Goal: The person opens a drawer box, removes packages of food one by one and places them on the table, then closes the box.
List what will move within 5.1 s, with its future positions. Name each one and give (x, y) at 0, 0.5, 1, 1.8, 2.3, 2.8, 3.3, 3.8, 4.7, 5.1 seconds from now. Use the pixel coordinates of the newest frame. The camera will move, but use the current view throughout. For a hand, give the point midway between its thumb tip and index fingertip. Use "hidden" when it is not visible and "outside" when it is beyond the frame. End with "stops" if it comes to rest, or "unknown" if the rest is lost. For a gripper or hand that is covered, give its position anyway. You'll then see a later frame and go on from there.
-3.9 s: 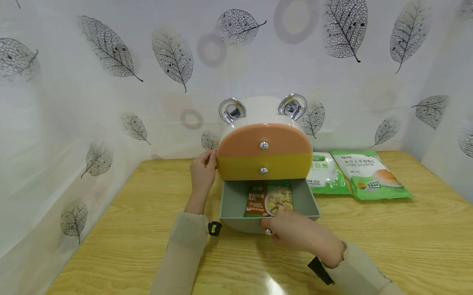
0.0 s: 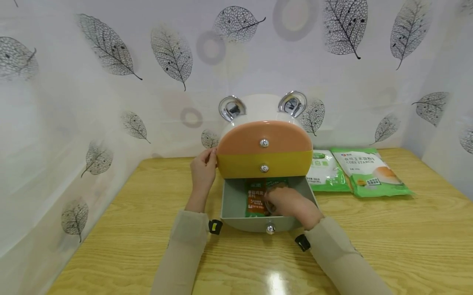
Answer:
green and brown soup packet: (265, 198) (264, 198) (261, 188) (270, 183) (314, 181) (349, 176) (351, 174) (351, 184) (350, 201) (343, 207)
right hand: (273, 211) (269, 214) (268, 191) (286, 170) (336, 168) (377, 165) (379, 160) (366, 172) (361, 195) (359, 219)

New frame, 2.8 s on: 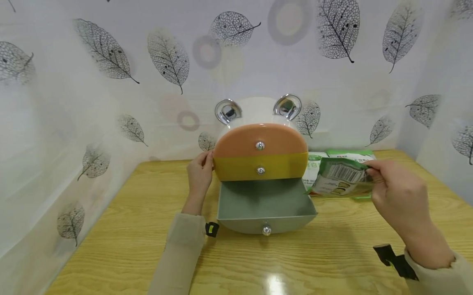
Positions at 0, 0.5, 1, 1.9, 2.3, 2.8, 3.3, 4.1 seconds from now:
green and brown soup packet: (341, 177) (344, 175) (345, 185) (344, 202) (338, 208) (339, 215) (341, 217) (342, 217)
right hand: (370, 166) (372, 161) (360, 173) (356, 196) (354, 220) (351, 232) (351, 234) (318, 195)

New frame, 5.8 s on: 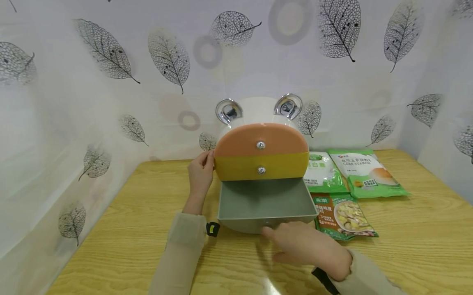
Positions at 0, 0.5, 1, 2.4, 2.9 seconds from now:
gray-green drawer with silver knob: (267, 211) (267, 210) (266, 207) (262, 191) (262, 188)
right hand: (268, 254) (267, 250) (270, 236) (261, 206) (260, 200)

